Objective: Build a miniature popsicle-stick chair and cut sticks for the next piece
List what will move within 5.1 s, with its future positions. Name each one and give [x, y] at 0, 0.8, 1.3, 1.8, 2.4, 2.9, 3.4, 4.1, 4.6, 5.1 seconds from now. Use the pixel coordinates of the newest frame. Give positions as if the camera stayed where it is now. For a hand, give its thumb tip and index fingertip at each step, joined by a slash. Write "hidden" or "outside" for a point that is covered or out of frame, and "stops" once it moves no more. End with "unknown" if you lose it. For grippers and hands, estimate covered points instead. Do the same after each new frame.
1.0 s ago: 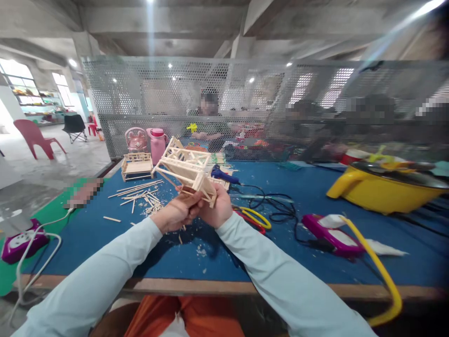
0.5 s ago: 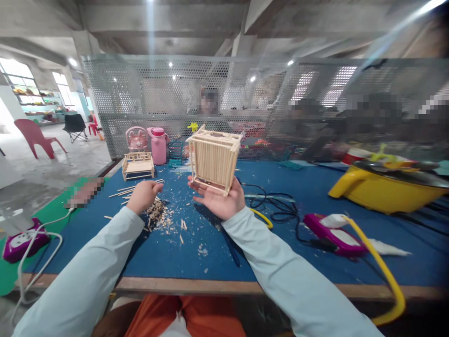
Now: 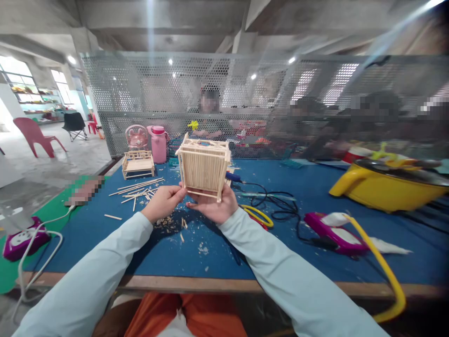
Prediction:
miniature wooden stick chair: [204, 168] [218, 161] [209, 164] [213, 165] [234, 154] [207, 162] [197, 176] [177, 173] [183, 174] [175, 169]
left hand: [187, 189]/[177, 202] [187, 182]/[188, 189] [186, 184]/[183, 196] [186, 181]/[189, 198] [177, 178]/[177, 185] [183, 189]/[185, 187] [163, 172]/[163, 169] [164, 174]/[159, 168] [166, 177]/[165, 169] [158, 173]/[165, 171]
right hand: [214, 179]/[195, 178] [221, 173]/[201, 167] [221, 176]/[202, 171] [215, 178]/[197, 177] [238, 168]/[220, 160] [227, 175]/[225, 158] [214, 183]/[216, 163] [203, 177]/[200, 184] [201, 178]/[199, 199] [243, 157]/[238, 174]

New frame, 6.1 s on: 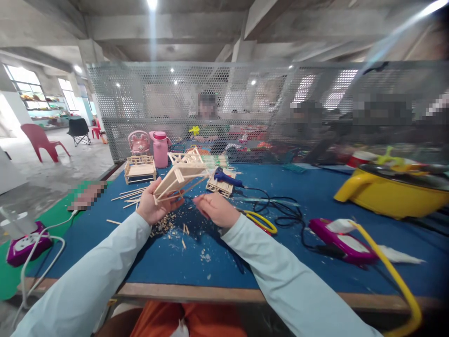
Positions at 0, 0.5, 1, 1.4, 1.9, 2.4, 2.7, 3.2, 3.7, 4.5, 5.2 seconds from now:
miniature wooden stick chair: [181, 175] [180, 178] [169, 171] [179, 176] [193, 186] [189, 196] [198, 198] [192, 188] [196, 187] [190, 195] [192, 191]
left hand: [162, 179]/[176, 180] [167, 184]/[179, 184] [160, 180]/[175, 176] [162, 179]/[149, 171] [171, 182]/[177, 182] [180, 193]/[180, 196] [181, 192]/[179, 198] [148, 173]/[149, 180] [146, 181]/[141, 180] [177, 191]/[174, 191] [175, 188]/[173, 183]
right hand: [192, 199]/[204, 216] [187, 186]/[188, 189] [211, 174]/[208, 186] [201, 191]/[188, 184] [207, 186]/[199, 179] [200, 194]/[193, 190] [201, 192]/[190, 188] [203, 185]/[199, 184] [206, 183]/[203, 181] [192, 196]/[191, 194] [198, 188]/[195, 185]

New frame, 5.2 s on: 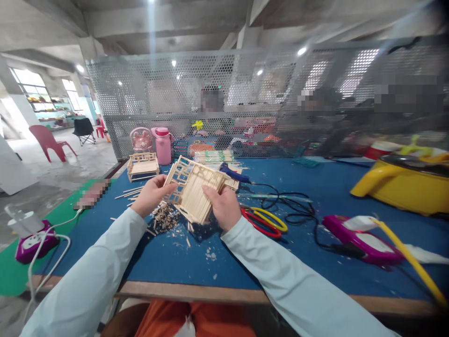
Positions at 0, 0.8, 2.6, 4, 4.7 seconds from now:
miniature wooden stick chair: [196, 189] [198, 189] [218, 231] [203, 182] [180, 172]
left hand: [178, 185]/[176, 180] [180, 184]/[185, 194] [197, 203]/[201, 201] [171, 176]/[163, 167] [172, 181]/[171, 180]
right hand: [202, 186]/[199, 183] [209, 186]/[201, 180] [212, 199]/[202, 196] [210, 184]/[211, 177] [187, 209]/[197, 223]

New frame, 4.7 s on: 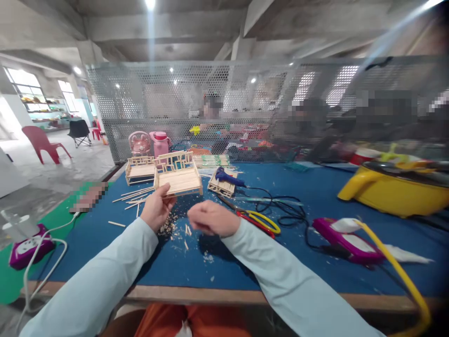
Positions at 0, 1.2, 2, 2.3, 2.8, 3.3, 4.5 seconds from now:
miniature wooden stick chair: [178, 175] [191, 182] [197, 182] [192, 188] [191, 193] [192, 193] [195, 182]
left hand: [170, 184]/[170, 183] [184, 190]/[181, 183] [176, 185]/[176, 185] [175, 193]/[175, 196] [169, 191]/[170, 185] [172, 194]/[174, 196] [175, 180]/[174, 179]
right hand: [186, 212]/[195, 225] [200, 193]/[203, 175] [208, 187]/[211, 171] [202, 190]/[202, 179] [199, 205]/[194, 202] [193, 204]/[192, 206] [205, 191]/[196, 184]

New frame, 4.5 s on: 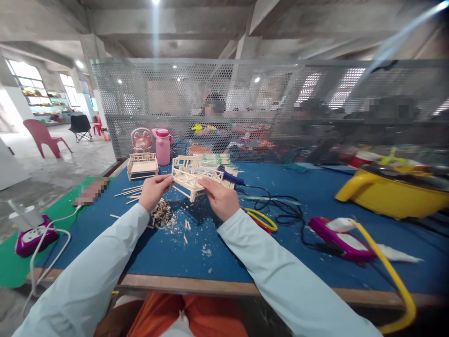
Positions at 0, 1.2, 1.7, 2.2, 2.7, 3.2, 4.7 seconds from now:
miniature wooden stick chair: [196, 179] [183, 176] [190, 180] [193, 180] [202, 176] [193, 178] [182, 176]
left hand: [176, 177]/[175, 176] [168, 176]/[178, 176] [172, 176]/[185, 177] [170, 180]/[175, 199] [138, 177]/[139, 169] [180, 183]/[180, 180] [161, 173]/[165, 169]
right hand: [206, 188]/[196, 181] [197, 190]/[199, 194] [199, 189]/[201, 182] [203, 187]/[207, 178] [211, 183]/[215, 176] [203, 185]/[209, 175] [201, 184]/[189, 189]

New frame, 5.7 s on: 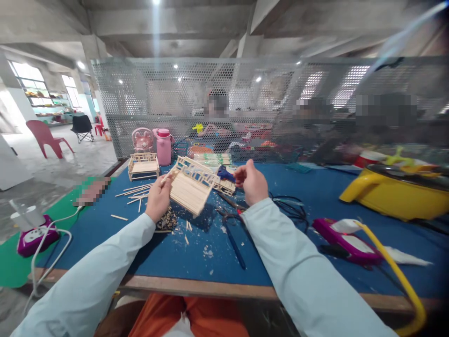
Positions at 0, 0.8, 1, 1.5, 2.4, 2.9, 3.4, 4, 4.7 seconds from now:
miniature wooden stick chair: [192, 186] [205, 204] [205, 205] [205, 206] [198, 204] [186, 203] [185, 200] [185, 196] [178, 189]
left hand: [170, 178]/[174, 176] [184, 189]/[189, 186] [183, 189]/[189, 185] [183, 189]/[190, 185] [191, 207]/[182, 209] [186, 194]/[187, 193] unknown
right hand: [244, 156]/[236, 172] [212, 192]/[209, 190] [211, 191]/[214, 191] [215, 185]/[217, 187] [212, 196]/[206, 191] [205, 190]/[206, 189] [231, 210]/[240, 215] [229, 237]/[243, 245] [214, 210]/[224, 217]

